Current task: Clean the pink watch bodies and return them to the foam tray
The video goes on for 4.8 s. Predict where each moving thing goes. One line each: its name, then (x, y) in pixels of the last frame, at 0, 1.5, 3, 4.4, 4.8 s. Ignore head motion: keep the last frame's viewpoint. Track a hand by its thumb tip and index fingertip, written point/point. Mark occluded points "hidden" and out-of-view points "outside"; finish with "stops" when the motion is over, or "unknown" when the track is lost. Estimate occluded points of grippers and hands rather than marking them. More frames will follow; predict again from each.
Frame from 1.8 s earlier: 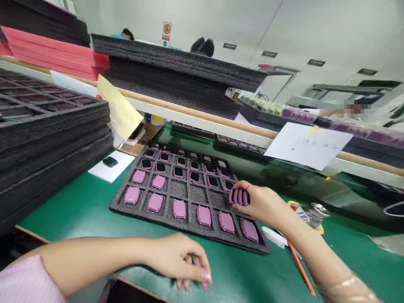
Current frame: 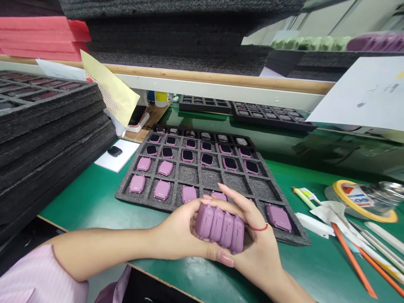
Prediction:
stack of pink watch bodies: (220, 227) (211, 226) hidden hidden hidden
single pink watch body: hidden hidden (380, 95) outside outside
left hand: (237, 270)/(229, 217) (236, 261)/(216, 210) unknown
right hand: (200, 236)/(217, 186) (197, 237)/(206, 190) (395, 89)/(342, 91) outside outside

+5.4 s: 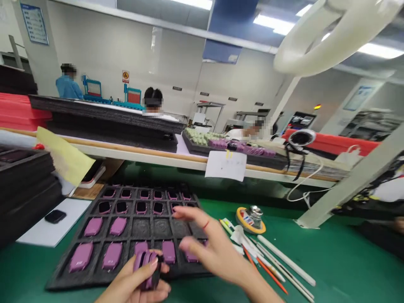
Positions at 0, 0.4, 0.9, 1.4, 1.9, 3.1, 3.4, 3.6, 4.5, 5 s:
stack of pink watch bodies: (148, 268) (173, 281) (178, 281) (175, 285) (167, 280) (163, 270) (165, 270) (164, 271) (159, 275) (165, 274)
white cleaning cloth: (239, 237) (239, 237) (239, 237) (239, 237) (239, 237) (259, 213) (260, 214) (216, 213) (163, 262) (196, 270)
left hand: (161, 256)/(161, 252) (171, 249)/(180, 266) (172, 254)/(180, 273) (177, 278)/(177, 287) outside/(174, 269) (177, 290)/(173, 256) (177, 294)/(174, 259) (178, 296)/(173, 258) (178, 300)/(172, 272) outside/(174, 258)
right hand: (186, 235)/(181, 204) (155, 298)/(157, 236) (164, 291)/(170, 231) outside/(166, 234) outside/(164, 235) (258, 209)/(263, 213) (251, 205)/(262, 216) (211, 215)/(214, 216) (164, 266)/(160, 275) unknown

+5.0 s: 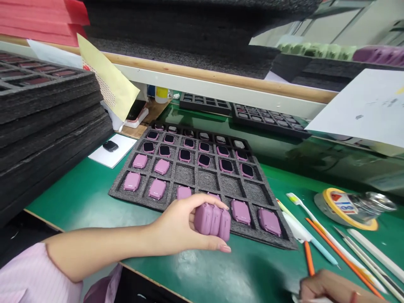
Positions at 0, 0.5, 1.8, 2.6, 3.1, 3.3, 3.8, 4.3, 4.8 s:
stack of pink watch bodies: (212, 221) (215, 226) (216, 241) (223, 235) (217, 232) (217, 232) (216, 233) stops
white cleaning cloth: (264, 236) (359, 282) stops
left hand: (232, 257)/(225, 210) (233, 274)/(221, 206) (237, 263)/(244, 240) (242, 298)/(230, 234) (232, 263)/(223, 230) (228, 263)/(223, 227) (227, 264)/(222, 231) (240, 269)/(220, 223) (225, 258)/(217, 226)

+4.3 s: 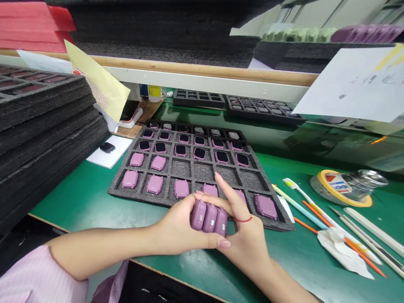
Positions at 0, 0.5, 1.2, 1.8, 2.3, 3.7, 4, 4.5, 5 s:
stack of pink watch bodies: (209, 219) (209, 219) (211, 220) (210, 220) (210, 219) (204, 210) (206, 215) (201, 207) (198, 201)
orange cleaning stick: (306, 226) (306, 226) (306, 226) (306, 226) (306, 226) (306, 226) (306, 226) (306, 226) (311, 205)
left hand: (234, 249)/(215, 211) (220, 242)/(213, 214) (219, 242)/(215, 214) (218, 240)/(214, 214) (226, 238)/(218, 211) (223, 238)/(212, 204) (231, 249)/(214, 210) (225, 237)/(208, 189) (216, 219)/(209, 191)
right hand: (201, 219)/(206, 186) (199, 222)/(207, 185) (200, 221)/(204, 191) (199, 223)/(204, 192) (199, 223)/(207, 187) (209, 214)/(197, 187) (223, 205)/(196, 190) (245, 195)/(236, 177) (321, 211)/(318, 212)

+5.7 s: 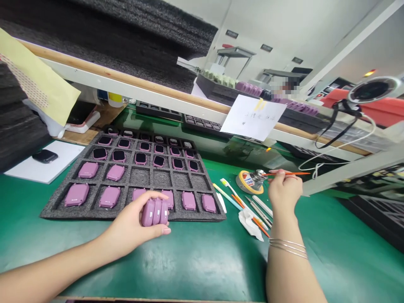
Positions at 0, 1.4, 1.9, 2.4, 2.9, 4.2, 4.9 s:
stack of pink watch bodies: (155, 212) (160, 215) (160, 216) (158, 212) (159, 214) (161, 219) (167, 232)
orange cleaning stick: (288, 173) (203, 227) (203, 227) (233, 185) (224, 216) stops
white toothbrush with green bristles: (239, 199) (239, 199) (239, 199) (239, 199) (243, 195) (237, 201) (245, 208)
left hand: (170, 227)/(166, 201) (174, 234)/(168, 208) (174, 236)/(167, 208) (174, 230)/(165, 202) (175, 238)/(165, 204) (178, 245)/(169, 207) (177, 243)/(180, 222)
right hand: (271, 166)/(268, 168) (176, 225)/(171, 230) (178, 224)/(173, 230) (226, 182)/(234, 202) (238, 185)/(238, 189) (228, 180)/(236, 193) (155, 238)/(159, 200)

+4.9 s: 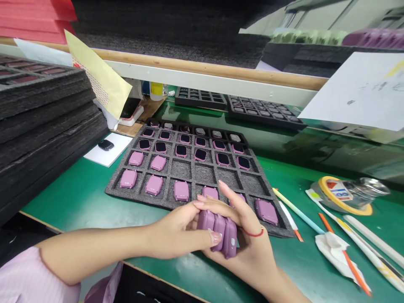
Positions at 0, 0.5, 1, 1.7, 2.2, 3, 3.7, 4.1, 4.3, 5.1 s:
stack of pink watch bodies: (217, 233) (218, 234) (212, 232) (214, 240) (210, 232) (208, 230) (199, 209) (197, 212) (195, 209) (199, 222)
single pink watch body: hidden hidden hidden hidden hidden (226, 228) (253, 266) (248, 250) (246, 234) (215, 225)
left hand: (232, 250)/(233, 225) (230, 246)/(231, 227) (237, 267)/(231, 227) (224, 256)/(239, 232) (227, 258)/(224, 196) (226, 245)/(234, 207) (219, 228)/(218, 197) (223, 244)/(217, 208) (226, 233)/(214, 209) (236, 252)/(226, 230)
right hand: (199, 234)/(208, 195) (200, 234)/(218, 193) (207, 274)/(232, 196) (243, 224)/(214, 189) (205, 235)/(209, 213) (225, 225)/(226, 230) (258, 267)/(246, 252) (248, 244)/(234, 236) (242, 237)/(234, 230) (223, 226)/(218, 232)

